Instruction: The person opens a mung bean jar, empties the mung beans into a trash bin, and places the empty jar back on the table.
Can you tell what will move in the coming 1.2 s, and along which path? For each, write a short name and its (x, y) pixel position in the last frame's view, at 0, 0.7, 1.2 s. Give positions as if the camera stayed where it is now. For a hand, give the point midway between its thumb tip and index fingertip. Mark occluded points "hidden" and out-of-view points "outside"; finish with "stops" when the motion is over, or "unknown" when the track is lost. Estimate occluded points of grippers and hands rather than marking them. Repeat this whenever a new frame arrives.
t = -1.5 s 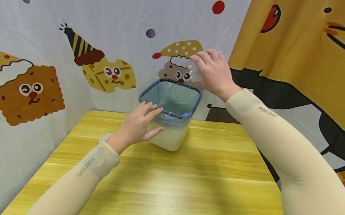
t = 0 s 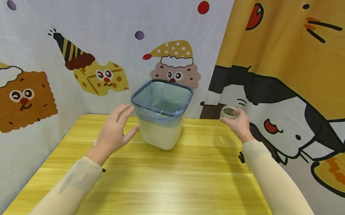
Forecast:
clear plastic jar: (230, 115) (216, 129) (210, 137)
left hand: (136, 117) (126, 136) (126, 145)
right hand: (230, 113) (217, 129) (211, 135)

